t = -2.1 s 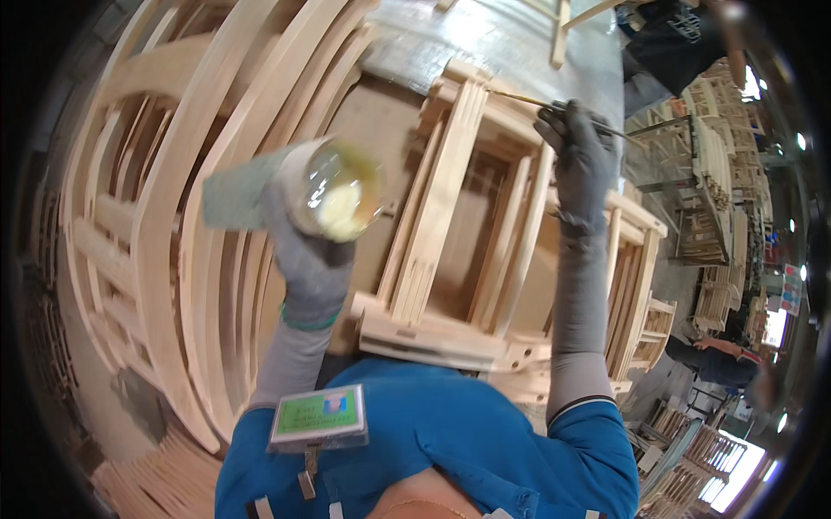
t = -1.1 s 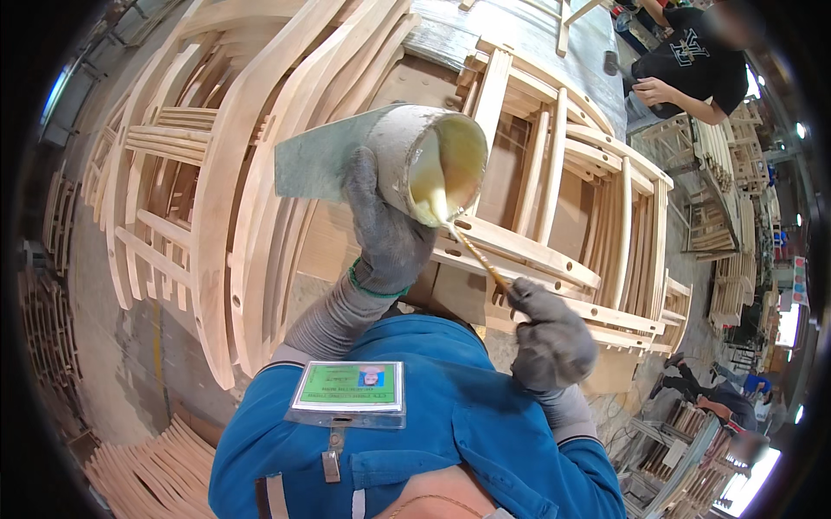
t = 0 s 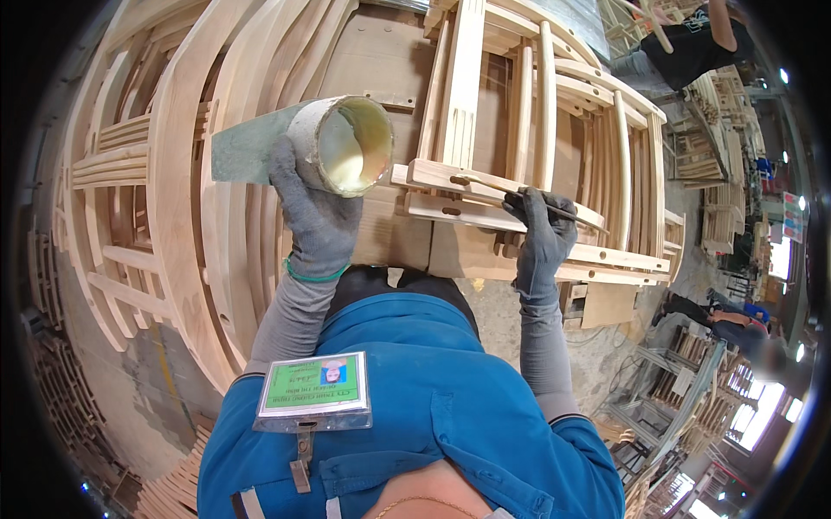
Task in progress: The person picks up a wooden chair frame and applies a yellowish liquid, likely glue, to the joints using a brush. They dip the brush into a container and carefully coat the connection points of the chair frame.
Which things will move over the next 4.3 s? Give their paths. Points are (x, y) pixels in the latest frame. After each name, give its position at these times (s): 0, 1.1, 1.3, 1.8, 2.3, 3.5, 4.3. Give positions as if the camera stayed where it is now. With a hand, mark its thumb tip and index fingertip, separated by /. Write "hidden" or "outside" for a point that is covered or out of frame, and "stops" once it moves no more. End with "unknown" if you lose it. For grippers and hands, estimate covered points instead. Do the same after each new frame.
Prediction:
left hand: (275, 150)/(310, 121) (359, 148)/(377, 128) (352, 140)/(384, 125) (328, 139)/(364, 122) (214, 144)/(260, 90) (290, 231)/(332, 147) (365, 390)/(238, 427)
right hand: (533, 193)/(532, 192) (484, 179)/(496, 179) (506, 198)/(509, 190) (597, 212)/(605, 203) (664, 283)/(671, 279) (568, 250)/(592, 246) (489, 408)/(516, 397)

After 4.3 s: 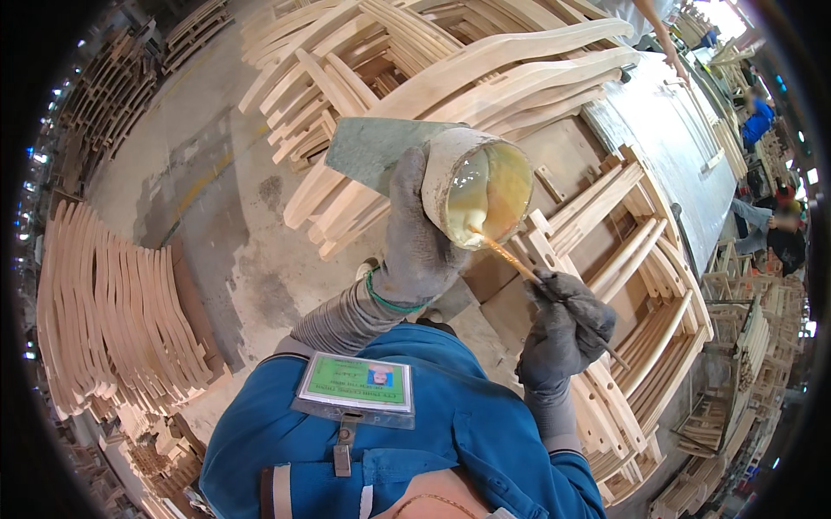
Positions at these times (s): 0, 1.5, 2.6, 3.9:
left hand: (486, 234)/(413, 152) (234, 132)/(203, 108) (241, 132)/(216, 94) (220, 135)/(190, 133)
right hand: (547, 311)/(578, 302) (326, 136)/(338, 146) (243, 109)/(248, 103) (271, 28)/(283, 28)

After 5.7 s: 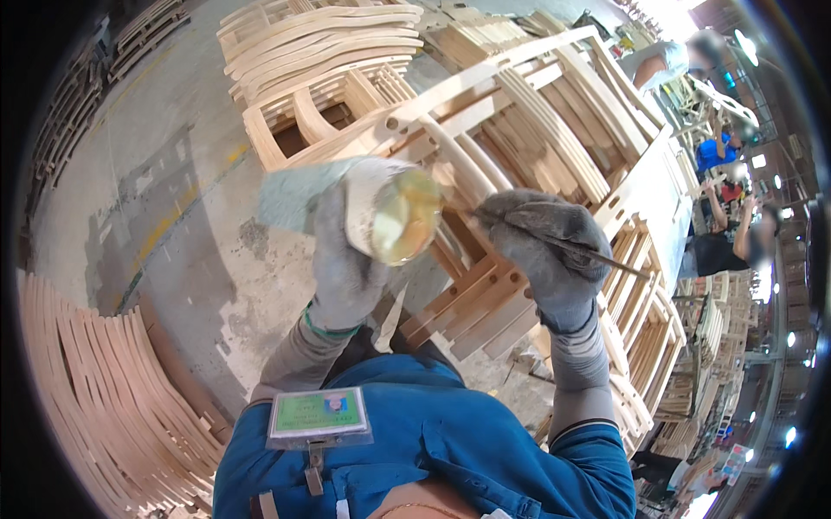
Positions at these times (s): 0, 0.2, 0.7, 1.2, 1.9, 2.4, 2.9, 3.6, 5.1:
left hand: (391, 244)/(329, 187) (365, 228)/(405, 173) (373, 205)/(430, 143) (419, 192)/(348, 155) (359, 211)/(292, 190) (361, 213)/(300, 189) (366, 216)/(300, 190) (459, 206)/(403, 137) (419, 221)/(349, 156)
right hand: (498, 240)/(508, 215) (506, 281)/(527, 253) (543, 327)/(560, 314) (600, 106)/(586, 103) (530, 34)/(533, 37) (517, 45)/(519, 46) (520, 51)/(516, 47) (538, 250)/(556, 222) (632, 163)/(637, 175)

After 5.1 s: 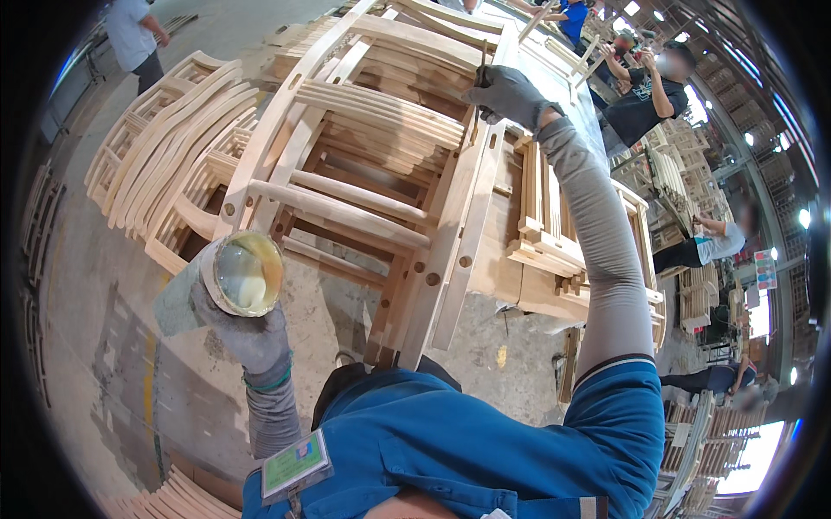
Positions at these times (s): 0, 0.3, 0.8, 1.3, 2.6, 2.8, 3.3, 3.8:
left hand: (276, 296)/(197, 280) (274, 296)/(194, 279) (265, 300)/(194, 292) (278, 306)/(197, 296) (633, 257)/(636, 248) (633, 252)/(639, 248) (618, 246)/(621, 243) (603, 240)/(603, 236)
right hand: (467, 91)/(482, 98) (465, 96)/(474, 94) (461, 102)/(470, 99) (473, 104)/(477, 101) (659, 323)/(666, 318) (668, 321)/(673, 319) (669, 290)/(665, 289) (639, 277)/(638, 281)

